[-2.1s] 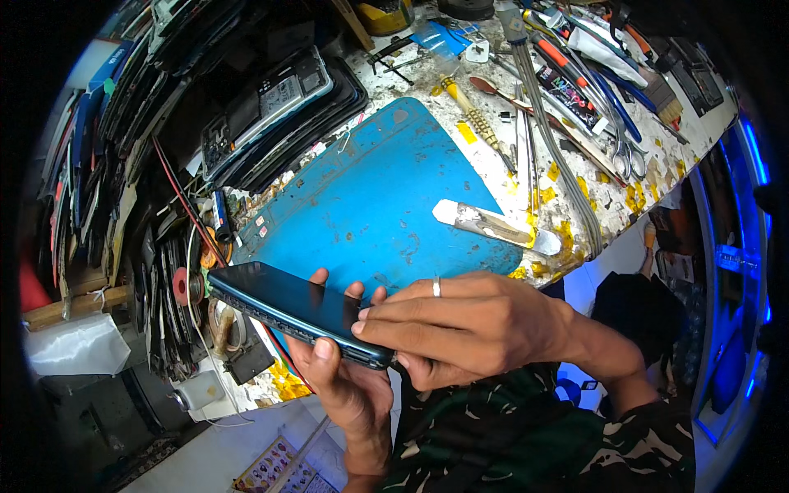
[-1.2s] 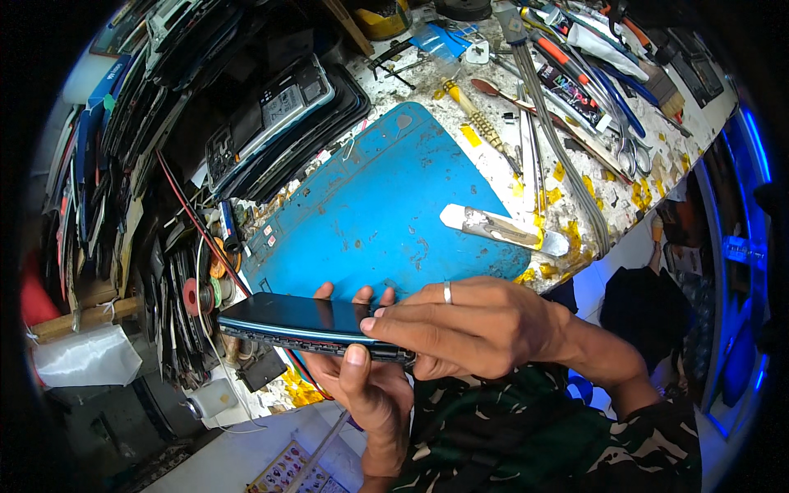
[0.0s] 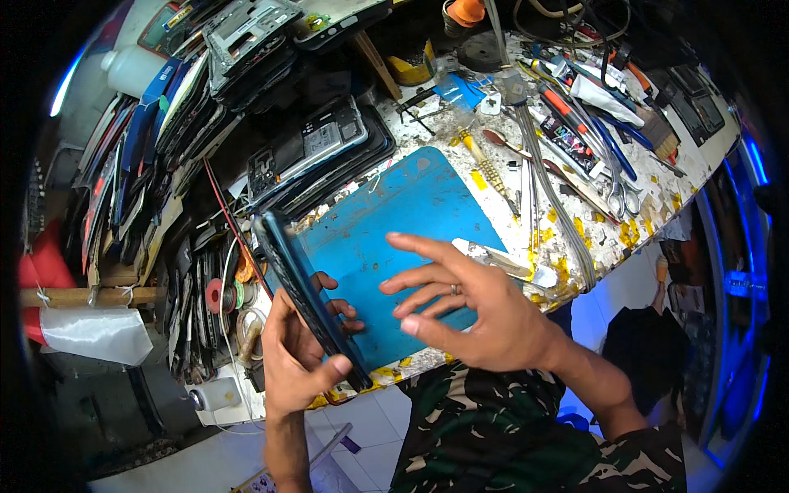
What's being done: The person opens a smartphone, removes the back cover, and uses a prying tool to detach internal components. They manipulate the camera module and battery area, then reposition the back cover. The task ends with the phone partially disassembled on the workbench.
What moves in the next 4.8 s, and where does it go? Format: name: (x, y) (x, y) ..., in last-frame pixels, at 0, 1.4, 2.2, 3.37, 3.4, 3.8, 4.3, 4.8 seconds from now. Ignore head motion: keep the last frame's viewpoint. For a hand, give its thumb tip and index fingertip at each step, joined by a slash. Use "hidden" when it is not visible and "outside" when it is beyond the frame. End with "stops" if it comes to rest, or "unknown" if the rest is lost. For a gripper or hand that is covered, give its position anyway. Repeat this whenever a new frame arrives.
black smartphone: (308, 299) (373, 321) (385, 314) (374, 336) (373, 336) (371, 337) (374, 336) (380, 338)
flat metal prying tool: (505, 263) (505, 263) hidden (470, 303) (469, 304) (472, 312) hidden hidden
left hand: (351, 359)/(321, 291) (328, 388)/(367, 336) (392, 420)/(316, 345) (394, 378)/(323, 312) (394, 380)/(322, 314) (398, 382)/(321, 317) (399, 367)/(331, 337) (407, 367)/(334, 330)
right hand: (407, 341)/(387, 247) (415, 353)/(397, 276) (420, 311)/(387, 253) (463, 326)/(448, 280) (463, 327)/(448, 283) (464, 328)/(447, 291) (450, 328)/(441, 301) (450, 321)/(451, 313)

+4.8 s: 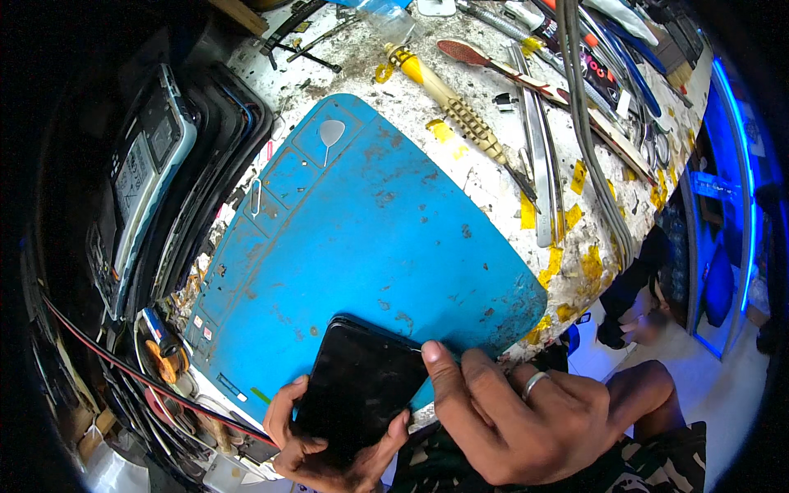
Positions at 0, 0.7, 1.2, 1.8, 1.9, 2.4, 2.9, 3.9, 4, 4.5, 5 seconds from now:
black smartphone: (357, 388) (358, 387) (359, 385) (351, 382) (346, 380) (338, 367) (369, 386) (388, 394) (390, 395) (403, 398) (411, 409)
flat metal prying tool: hidden hidden (479, 363) (436, 349) (468, 342) (460, 353) (457, 351) (304, 248) (445, 202) (538, 322) (508, 327)
left hand: (402, 401)/(302, 413) (402, 403)/(304, 422) (406, 409)/(287, 405) (398, 403)/(295, 419) (396, 397)/(294, 429) (384, 441)/(267, 420) (457, 451)/(310, 465) (451, 395)/(364, 371) (455, 402)/(369, 361) (464, 406)/(388, 360) (454, 412)/(395, 372)
right hand: (449, 367)/(448, 359) (461, 380)/(445, 362) (467, 370)/(459, 353) (455, 369)/(433, 335) (445, 351)/(423, 316) (448, 410)/(425, 343) (420, 431)/(419, 308) (367, 313)/(279, 273) (441, 259)/(371, 190) (514, 345)/(476, 331) (506, 351)/(460, 346)

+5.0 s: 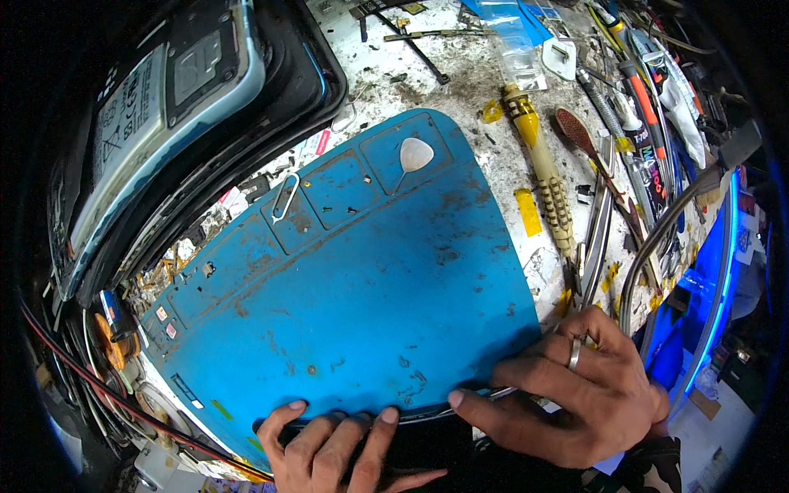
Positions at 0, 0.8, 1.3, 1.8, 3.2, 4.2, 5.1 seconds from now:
black smartphone: (382, 446) (379, 444) (352, 444) (371, 451) (331, 460) (358, 446) (355, 440)
flat metal prying tool: (505, 392) (504, 387) (422, 398) (355, 411) hidden hidden hidden
left hand: (420, 452)/(378, 412) (436, 457)/(382, 421) (387, 472)/(268, 433) (384, 472)/(265, 427) (316, 451)/(278, 441) (319, 449)/(312, 444) (355, 456)/(303, 448)
right hand: (497, 413)/(462, 407) (493, 403)/(463, 387) (407, 424)/(362, 405) (363, 436)/(303, 413) (336, 450)/(294, 429) (336, 447)/(290, 430) (334, 443)/(287, 427)

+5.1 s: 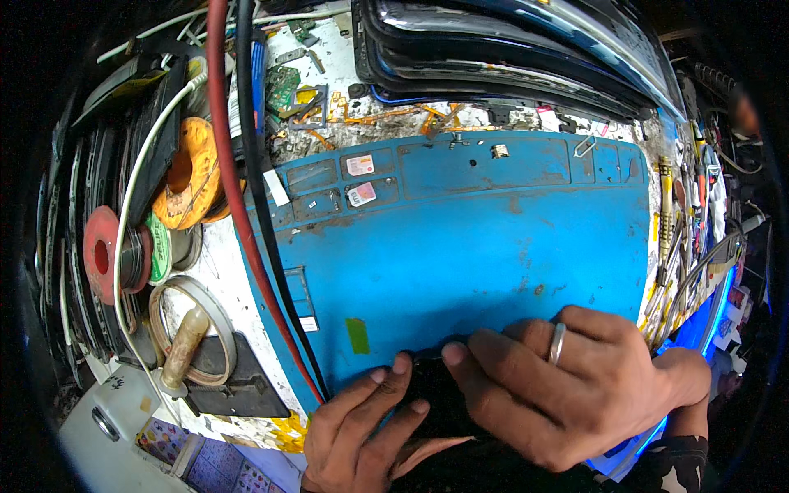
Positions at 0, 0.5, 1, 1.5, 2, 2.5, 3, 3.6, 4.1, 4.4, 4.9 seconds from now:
black smartphone: (459, 401) (477, 398) (468, 397) (448, 396) (470, 395) (449, 403) (464, 399) (471, 362) (486, 366) (505, 367) (511, 356)
flat metal prying tool: hidden (447, 346) (446, 346) (445, 346) (444, 346) (435, 346) (425, 346) (481, 289) (545, 303) (558, 300) (580, 305)
left hand: (437, 424)/(400, 407) (438, 431)/(403, 409) (449, 435)/(403, 414) (442, 428)/(397, 410) (443, 430)/(390, 411) (452, 421)/(388, 408) (450, 426)/(395, 419) (427, 393)/(396, 365) (458, 420)/(401, 332) (521, 382)/(475, 296) (518, 360)/(500, 267)
right hand: (496, 386)/(462, 363) (488, 369)/(464, 339) (502, 383)/(480, 363) (491, 380)/(471, 359) (475, 355)/(481, 343) (465, 371)/(465, 365) (467, 361)/(449, 343) (515, 317)/(494, 278) (545, 326)/(539, 283) (554, 325)/(550, 278) (564, 316)/(571, 287)

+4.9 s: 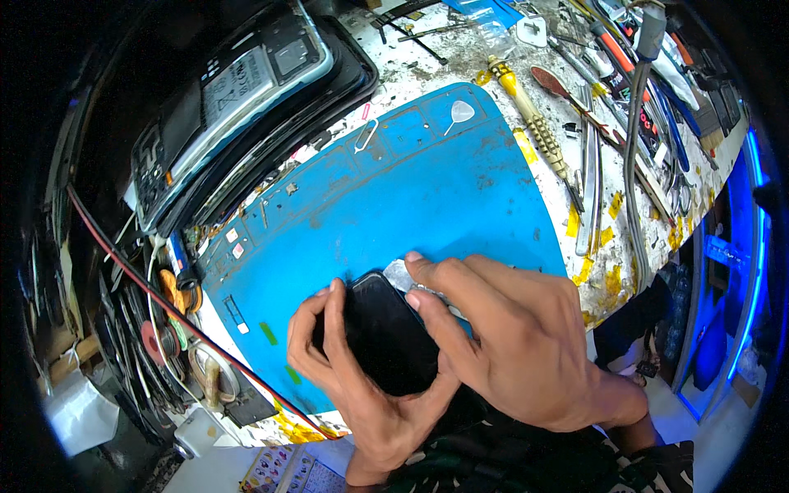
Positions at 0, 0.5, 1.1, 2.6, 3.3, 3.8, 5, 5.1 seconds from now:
black smartphone: (401, 345) (401, 350) (399, 352) (392, 363) (368, 348) (431, 358) (425, 343) (424, 344)
flat metal prying tool: (419, 287) (397, 276) (396, 278) hidden (475, 180) stops
left hand: (444, 344)/(330, 281) (458, 361)/(339, 287) (471, 365)/(345, 305) (471, 359)/(360, 346) (400, 334)/(317, 334) (416, 415)/(315, 394) (374, 391)/(313, 343) (373, 391)/(315, 344)
right hand: (425, 299)/(424, 268) (433, 308)/(421, 272) (443, 311)/(410, 272) (442, 275)/(410, 264) (432, 460)/(418, 381) (504, 385)/(450, 328) (529, 340)/(420, 317) (530, 341)/(419, 317)

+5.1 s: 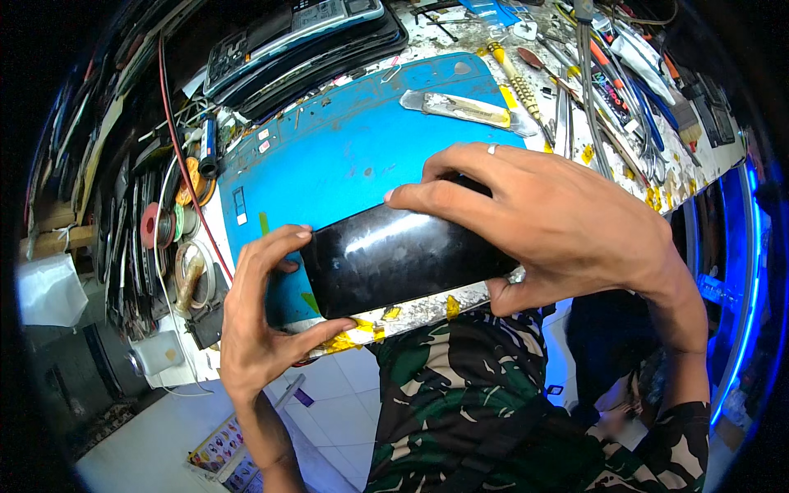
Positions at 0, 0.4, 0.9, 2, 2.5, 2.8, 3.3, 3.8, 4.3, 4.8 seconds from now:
black smartphone: (407, 253) (403, 249) (400, 248) (377, 157) (384, 165) (389, 188) (381, 194) (368, 194) (370, 197) (377, 195)
teal phone back cover: hidden hidden (406, 253) (406, 253) (406, 253) (413, 270) (411, 275) (382, 267) (386, 286) (386, 286)
left hand: (346, 320)/(305, 235) (344, 315)/(294, 248) (327, 313)/(299, 250) (294, 203)/(269, 162) (367, 320)/(345, 271) (391, 338)/(384, 320) (393, 344)/(383, 327) (361, 335)/(353, 319) (374, 349)/(302, 282) (342, 325)/(279, 264)
right hand: (511, 275)/(407, 201) (497, 273)/(400, 205) (483, 275)/(425, 223) (425, 140)/(414, 93) (427, 145)/(411, 102) (434, 162)/(411, 123) (494, 305)/(471, 170) (462, 317)/(448, 196) (463, 336)/(466, 216) (494, 285)/(493, 206)

